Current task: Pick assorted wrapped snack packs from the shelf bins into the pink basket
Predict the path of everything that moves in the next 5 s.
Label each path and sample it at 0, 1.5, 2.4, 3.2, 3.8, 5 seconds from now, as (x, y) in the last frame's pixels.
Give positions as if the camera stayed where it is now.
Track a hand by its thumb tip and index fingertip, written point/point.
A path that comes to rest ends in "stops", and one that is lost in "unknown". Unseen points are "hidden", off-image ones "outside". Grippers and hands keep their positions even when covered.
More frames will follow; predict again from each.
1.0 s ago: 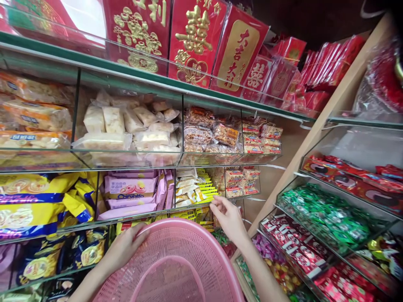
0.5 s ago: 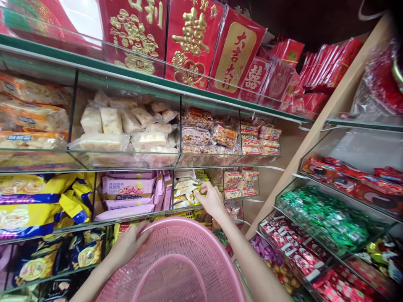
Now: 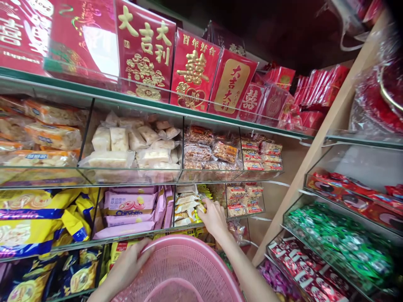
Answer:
pink plastic basket: (175, 281) outside outside (174, 299) (171, 300) outside
white and orange snack pack: hidden outside (168, 297) (164, 293) (163, 291) (163, 300)
white and orange snack pack: hidden hidden (187, 191) (187, 191) (192, 195) outside
left hand: (153, 248)/(155, 246) (164, 254)/(161, 261) (162, 251)/(162, 252) (155, 249)/(154, 250) (153, 248)/(153, 252) (158, 255)/(158, 253)
right hand: (202, 209)/(202, 203) outside/(166, 301) (210, 214)/(204, 210) (201, 201)/(198, 198) (205, 196)/(203, 199) outside

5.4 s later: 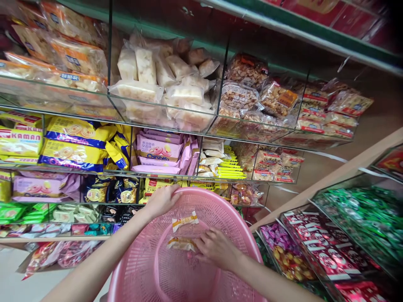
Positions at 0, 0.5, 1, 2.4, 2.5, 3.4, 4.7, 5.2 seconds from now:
pink plastic basket: (188, 252) (187, 247) (187, 241) (194, 220) (194, 219) (194, 222) (191, 246) (190, 244)
white and orange snack pack: (184, 221) (185, 220) (184, 218) (183, 216) (184, 215) (185, 213) (188, 218) (187, 218)
white and orange snack pack: (181, 244) (176, 243) (181, 234) (185, 226) (185, 226) (187, 223) (188, 229) (188, 230)
white and orange snack pack: hidden hidden hidden (213, 152) (213, 152) hidden (189, 243) (191, 246)
right hand: (193, 256)/(198, 245) (188, 254)/(191, 241) (183, 255)/(182, 231) (223, 154)/(227, 159) (221, 153)/(227, 158) unknown

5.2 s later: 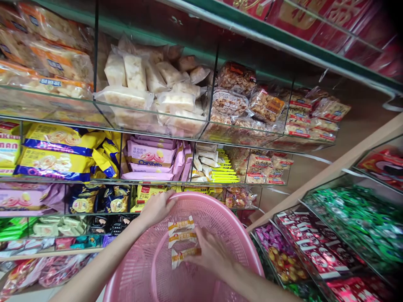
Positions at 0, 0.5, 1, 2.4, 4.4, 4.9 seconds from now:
pink plastic basket: (185, 254) (188, 242) (189, 236) (187, 230) (187, 247) (187, 245)
white and orange snack pack: (183, 238) (182, 232) (182, 233) (180, 231) (177, 236) (183, 235)
white and orange snack pack: (186, 255) (175, 250) (184, 249) (182, 246) (181, 253) (185, 252)
white and orange snack pack: hidden hidden hidden (205, 164) hidden (180, 221)
right hand: (186, 259)/(192, 237) (180, 252)/(179, 246) (215, 168)/(213, 166) (217, 169)/(212, 162) unknown

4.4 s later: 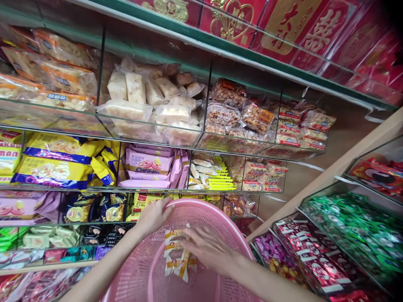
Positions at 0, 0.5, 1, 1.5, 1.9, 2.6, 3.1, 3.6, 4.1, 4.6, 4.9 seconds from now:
pink plastic basket: (183, 258) (184, 257) (185, 248) (186, 247) (183, 246) (183, 245) (183, 245) (184, 248) (182, 248) (187, 250) (186, 254)
white and orange snack pack: hidden (176, 230) (174, 224) (179, 222) (176, 223) (174, 222) (174, 222) (175, 223) (173, 222) (179, 222) (179, 224)
white and orange snack pack: hidden hidden hidden hidden hidden hidden (201, 164) (202, 164) (222, 170) (225, 180) (221, 184)

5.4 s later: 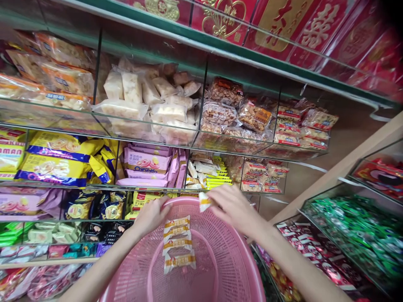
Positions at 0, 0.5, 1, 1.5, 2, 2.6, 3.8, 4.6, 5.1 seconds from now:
pink plastic basket: (183, 256) (182, 257) (182, 257) (182, 251) (182, 249) (181, 249) (180, 254) (178, 262) (180, 262)
white and orange snack pack: (176, 232) (169, 237) hidden hidden hidden hidden hidden hidden hidden
white and orange snack pack: (178, 244) (172, 247) (174, 248) (176, 245) (175, 243) (175, 244) (174, 244) (170, 255) (175, 253)
white and orange snack pack: (179, 262) (180, 264) (178, 263) (178, 261) (177, 259) (177, 260) (176, 261) (171, 266) (176, 264)
white and orange snack pack: (177, 223) (172, 226) (169, 226) (174, 224) (173, 221) (173, 223) (166, 225) (171, 226) (172, 225)
white and orange snack pack: (205, 201) (176, 232) (172, 238) (177, 235) (176, 232) (175, 233) (175, 233) (167, 247) (174, 244)
white and orange snack pack: hidden hidden hidden hidden (202, 173) (204, 174) (189, 217) (173, 237) (175, 236)
right hand: (211, 207)/(206, 199) (177, 242)/(178, 236) (180, 234)/(178, 232) (196, 189)/(195, 187) (199, 178)/(204, 176) (204, 173)/(206, 173) (202, 225)/(193, 213) (184, 258)/(170, 247) (186, 237)/(187, 227)

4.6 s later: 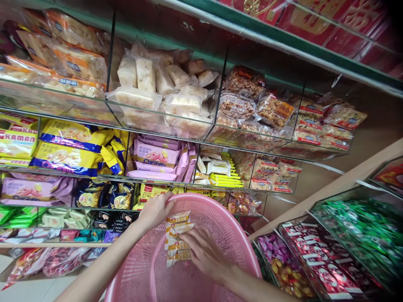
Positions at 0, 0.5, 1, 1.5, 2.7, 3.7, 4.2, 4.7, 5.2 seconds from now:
pink plastic basket: (185, 254) (187, 254) (186, 253) (186, 255) (187, 255) (190, 239) (188, 241) (189, 241) (187, 245)
white and orange snack pack: (174, 239) (182, 237) (181, 238) (181, 239) (180, 236) (183, 232) stops
white and orange snack pack: hidden hidden hidden hidden hidden (216, 166) (222, 168) (214, 196) (196, 212)
right hand: (191, 251)/(178, 239) (193, 231)/(194, 220) (191, 223)/(194, 227) (189, 220)/(193, 227) (187, 240)/(188, 225) (222, 172)/(219, 162) (224, 174)/(223, 169) (219, 196)/(210, 197) (202, 216)/(199, 213)

